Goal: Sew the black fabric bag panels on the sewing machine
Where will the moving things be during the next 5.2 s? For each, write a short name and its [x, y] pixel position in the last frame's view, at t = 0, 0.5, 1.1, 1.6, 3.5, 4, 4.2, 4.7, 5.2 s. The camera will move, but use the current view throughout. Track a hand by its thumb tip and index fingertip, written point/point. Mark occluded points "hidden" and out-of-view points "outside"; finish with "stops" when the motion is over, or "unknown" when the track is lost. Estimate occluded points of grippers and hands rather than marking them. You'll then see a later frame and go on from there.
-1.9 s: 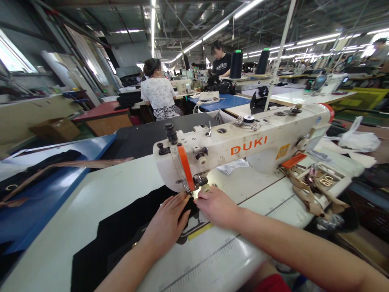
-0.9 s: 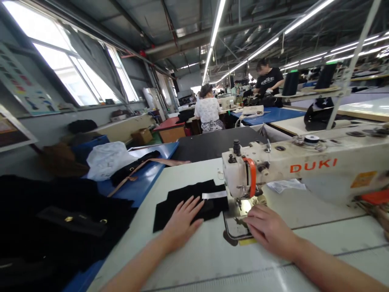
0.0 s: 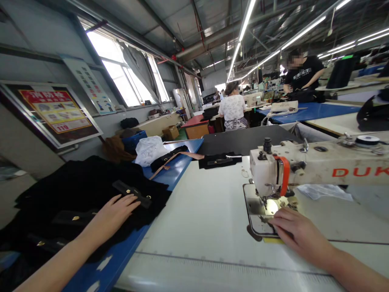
black fabric bag panel: [134, 197] [146, 175] [228, 228] [225, 211] [226, 217] [222, 216] stops
left hand: [129, 211]/[140, 206] [141, 176]/[143, 176] [238, 255]/[245, 239] [245, 238]/[248, 215] [259, 218]/[266, 218] [259, 213]/[263, 217] [259, 213]/[262, 218] [261, 216]/[266, 218] [261, 226]/[267, 216]

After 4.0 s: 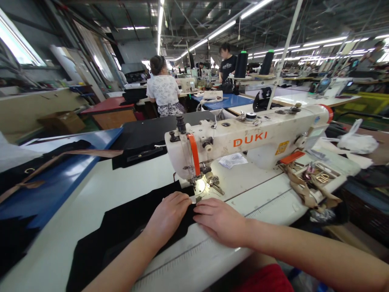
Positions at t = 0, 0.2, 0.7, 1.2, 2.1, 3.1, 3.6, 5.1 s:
black fabric bag panel: [131, 234] [132, 232] [132, 231] [132, 234] [137, 227] [128, 234] hidden [136, 158]
white care label: [192, 200] [192, 199] [192, 199] [188, 199] [187, 189] [181, 194] hidden [158, 146]
left hand: [187, 203]/[192, 205] [187, 203]/[191, 206] [188, 205]/[194, 205] [189, 215]/[196, 202] [193, 203]/[197, 192] [185, 208]/[190, 194] unknown
right hand: [199, 227]/[193, 223] [199, 226]/[193, 222] [200, 224]/[194, 221] [199, 204]/[199, 204] [201, 195]/[201, 196] [203, 196]/[202, 199] [203, 205]/[200, 209] [204, 206]/[199, 212]

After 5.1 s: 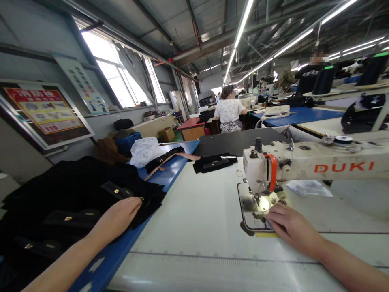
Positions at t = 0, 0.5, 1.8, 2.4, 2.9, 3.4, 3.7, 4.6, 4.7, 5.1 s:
black fabric bag panel: [129, 197] [195, 206] [218, 209] [219, 212] [221, 212] [221, 212] [227, 214] [217, 217] stops
white care label: hidden hidden hidden hidden hidden [312, 180] [277, 213] [254, 210] stops
left hand: [139, 205]/[141, 209] [202, 214]/[205, 216] [252, 224]/[245, 201] [253, 227]/[252, 206] [251, 231]/[251, 212] [253, 232]/[253, 213] [260, 239]/[266, 218] [245, 212]/[252, 215] [245, 213]/[254, 216] [251, 214]/[258, 217]
right hand: [270, 219]/[264, 223] [269, 217]/[267, 223] [326, 190]/[322, 192] [324, 187]/[318, 185] [315, 185]/[315, 185] [322, 183]/[320, 181] [296, 226]/[288, 222] [266, 236]/[261, 232] stops

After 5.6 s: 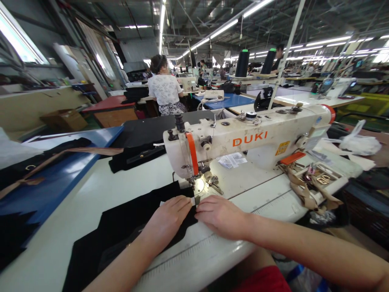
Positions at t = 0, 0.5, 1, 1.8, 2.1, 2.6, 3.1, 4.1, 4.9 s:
black fabric bag panel: [129, 235] [129, 236] [136, 225] [136, 222] [136, 220] [118, 245] [97, 153] [131, 162] [131, 162]
black fabric bag panel: hidden hidden hidden hidden hidden outside outside outside [122, 243]
white care label: [190, 201] [185, 202] [183, 191] [183, 190] [180, 189] [171, 210] [164, 184] [154, 145] [154, 145]
left hand: [183, 208]/[193, 205] [188, 217]/[193, 203] [191, 203]/[195, 192] [191, 202]/[195, 190] [191, 197]/[193, 186] [163, 252]/[159, 213] [109, 160]/[107, 150] outside [181, 236]/[185, 221]
right hand: [199, 219]/[196, 219] [196, 204]/[196, 205] [198, 194]/[200, 196] [199, 194]/[200, 196] [199, 194]/[202, 196] [201, 202]/[199, 205] [199, 203]/[196, 209] [200, 207]/[197, 212] [224, 178]/[220, 180]

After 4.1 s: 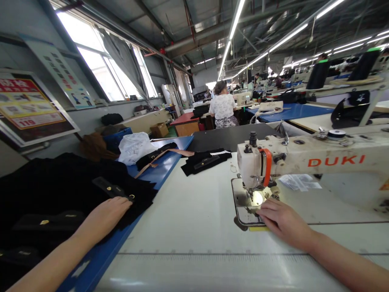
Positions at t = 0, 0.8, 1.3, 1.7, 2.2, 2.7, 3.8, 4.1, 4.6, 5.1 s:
black fabric bag panel: [119, 192] [212, 214] [211, 209] [217, 214] [214, 215] [213, 214] [211, 210] stops
white care label: hidden hidden [299, 177] [294, 194] [259, 220] [259, 212] [256, 201] [256, 201] [256, 201] [247, 195]
left hand: [126, 207]/[134, 208] [244, 234]/[247, 222] [243, 226]/[248, 209] [247, 229]/[250, 214] [258, 243]/[274, 239] [249, 218]/[257, 215] [245, 206]/[252, 206] [246, 205]/[253, 206] [249, 208]/[255, 208] [252, 213]/[254, 203]
right hand: [262, 215]/[258, 219] [290, 195]/[284, 196] [306, 181]/[306, 186] [308, 198]/[303, 206] [257, 226]/[260, 232] [254, 209]/[256, 217] [262, 231]/[254, 224] [262, 232]/[254, 225] [259, 210]/[257, 209] [258, 206]/[259, 207]

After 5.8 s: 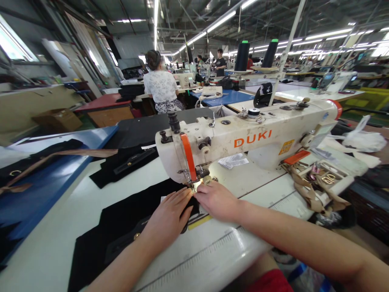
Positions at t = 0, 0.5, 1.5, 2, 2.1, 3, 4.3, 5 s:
black fabric bag panel: [131, 233] [131, 233] [120, 244] [97, 264] [70, 259] [117, 165] stops
black fabric bag panel: hidden hidden hidden outside outside outside [122, 243] [109, 264]
white care label: [181, 192] [182, 193] [180, 199] [150, 227] [137, 214] [132, 144] hidden hidden
white care label: hidden hidden hidden hidden hidden hidden [235, 158] [198, 214]
left hand: [191, 207]/[194, 194] [191, 209]/[196, 196] [184, 215]/[190, 199] [109, 276]/[124, 245] [94, 254]/[109, 233] outside [172, 210]/[177, 210] [194, 223]/[195, 210]
right hand: [198, 200]/[198, 201] [198, 201]/[198, 202] [200, 200]/[200, 203] [200, 212]/[196, 215] [200, 212]/[195, 215] [199, 213]/[195, 221] [234, 165]/[232, 162] [211, 208]/[214, 212]

